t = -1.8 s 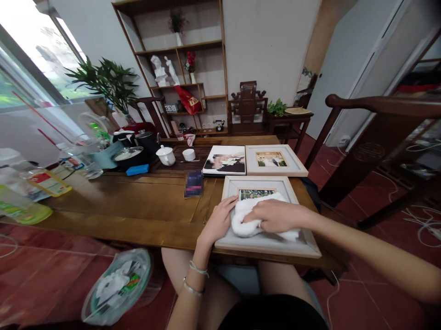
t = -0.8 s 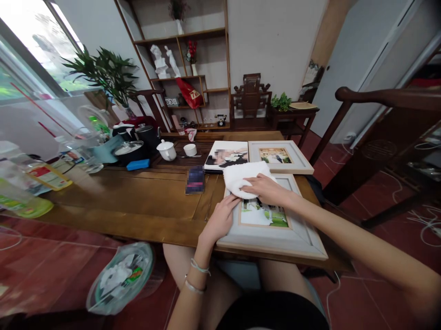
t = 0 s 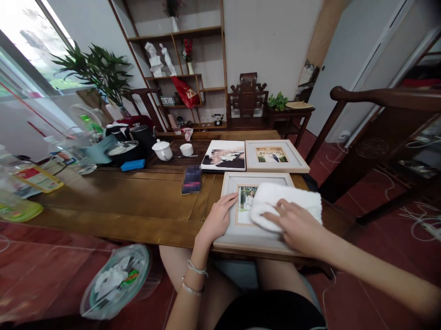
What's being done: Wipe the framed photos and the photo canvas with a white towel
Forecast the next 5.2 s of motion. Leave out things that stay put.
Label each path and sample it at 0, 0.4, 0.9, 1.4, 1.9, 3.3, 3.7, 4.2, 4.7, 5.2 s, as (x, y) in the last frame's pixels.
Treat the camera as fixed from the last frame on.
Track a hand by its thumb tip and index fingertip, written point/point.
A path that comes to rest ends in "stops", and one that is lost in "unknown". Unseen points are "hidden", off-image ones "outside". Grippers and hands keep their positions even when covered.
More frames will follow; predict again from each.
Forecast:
white towel: (286, 207) (290, 168) (296, 238) (280, 177) (282, 224) (273, 188) (291, 223) (270, 199) (284, 194) (264, 223)
right hand: (287, 226)/(262, 215) (295, 184)/(274, 175) (305, 266)/(265, 246) (279, 195)/(260, 183) (284, 252)/(254, 228) (274, 209)/(252, 201) (313, 239)/(282, 242) (271, 222)/(248, 212) (290, 212)/(266, 206) (260, 254)/(240, 245)

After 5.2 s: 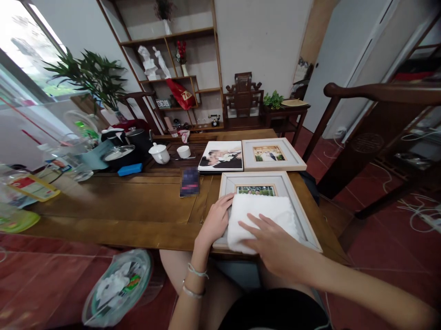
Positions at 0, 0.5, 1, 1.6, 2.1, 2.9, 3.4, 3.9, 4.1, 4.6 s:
white towel: (263, 223) (255, 233) (343, 228) (241, 177) (291, 178) (295, 178) (293, 187) (282, 179) (279, 178) (282, 202)
right hand: (259, 254)/(239, 246) (243, 269)/(230, 252) (359, 205)/(321, 201) (245, 188)/(230, 187) (300, 193)/(275, 189) (314, 192)/(288, 179) (287, 208)/(267, 196) (289, 196)/(266, 190) (286, 195)/(263, 189) (296, 225)/(265, 212)

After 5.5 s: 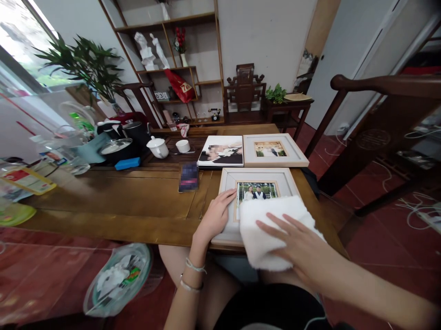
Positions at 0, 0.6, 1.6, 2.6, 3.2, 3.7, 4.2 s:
white towel: (278, 231) (283, 205) (270, 236) (257, 224) (243, 172) (288, 175) (276, 207)
right hand: (298, 257)/(266, 252) (285, 230)/(259, 219) (283, 267)/(248, 259) (246, 249)/(232, 239) (252, 187)/(232, 182) (289, 193)/(270, 189) (288, 227)/(260, 223)

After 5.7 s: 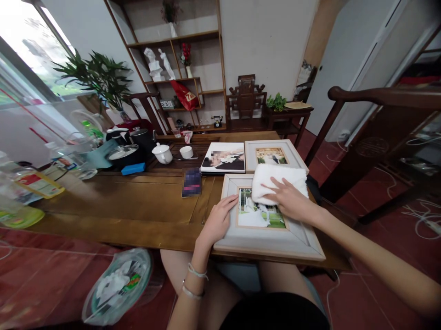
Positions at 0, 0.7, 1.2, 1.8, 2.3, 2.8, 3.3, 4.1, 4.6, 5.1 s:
white towel: (279, 184) (281, 178) (279, 254) (278, 191) (276, 215) (271, 218) (280, 187) (307, 191) (291, 185) (326, 142)
right hand: (284, 203)/(260, 197) (285, 199)/(262, 190) (314, 287)/(263, 282) (284, 209)/(262, 203) (288, 238)/(257, 228) (273, 239)/(249, 229) (283, 206)/(263, 203) (326, 189)/(304, 177) (297, 201)/(273, 194) (333, 171)/(314, 157)

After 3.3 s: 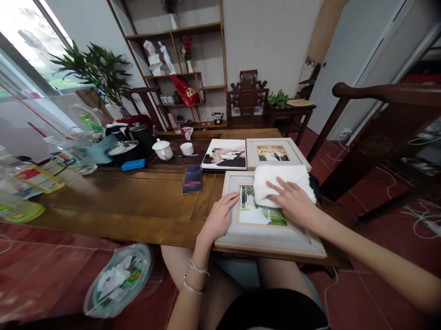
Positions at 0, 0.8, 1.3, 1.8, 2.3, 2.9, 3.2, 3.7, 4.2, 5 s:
white towel: (283, 185) (311, 189) (294, 183) (332, 139) (288, 175) (255, 176) (294, 177) (285, 218) (290, 201) (287, 209)
right hand: (285, 204)/(265, 200) (331, 188)/(308, 175) (300, 199)/(275, 192) (338, 169)/(319, 155) (286, 190)/(267, 180) (255, 189)/(240, 186) (295, 190)/(274, 186) (300, 241)/(265, 232) (292, 224)/(267, 214) (289, 233)/(261, 220)

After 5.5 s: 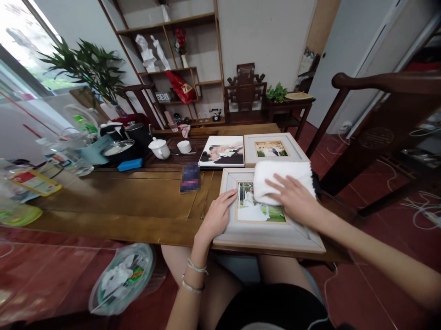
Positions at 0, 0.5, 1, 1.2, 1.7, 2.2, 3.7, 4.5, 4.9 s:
white towel: (283, 182) (274, 234) (299, 164) (288, 183) (276, 206) (271, 217) (329, 231) (256, 174) (300, 194)
right hand: (288, 200)/(265, 196) (292, 255)/(254, 250) (303, 182)/(275, 177) (290, 201)/(267, 194) (291, 225)/(261, 221) (281, 239)/(250, 231) (319, 245)/(305, 251) (267, 185)/(249, 186) (302, 215)/(275, 205)

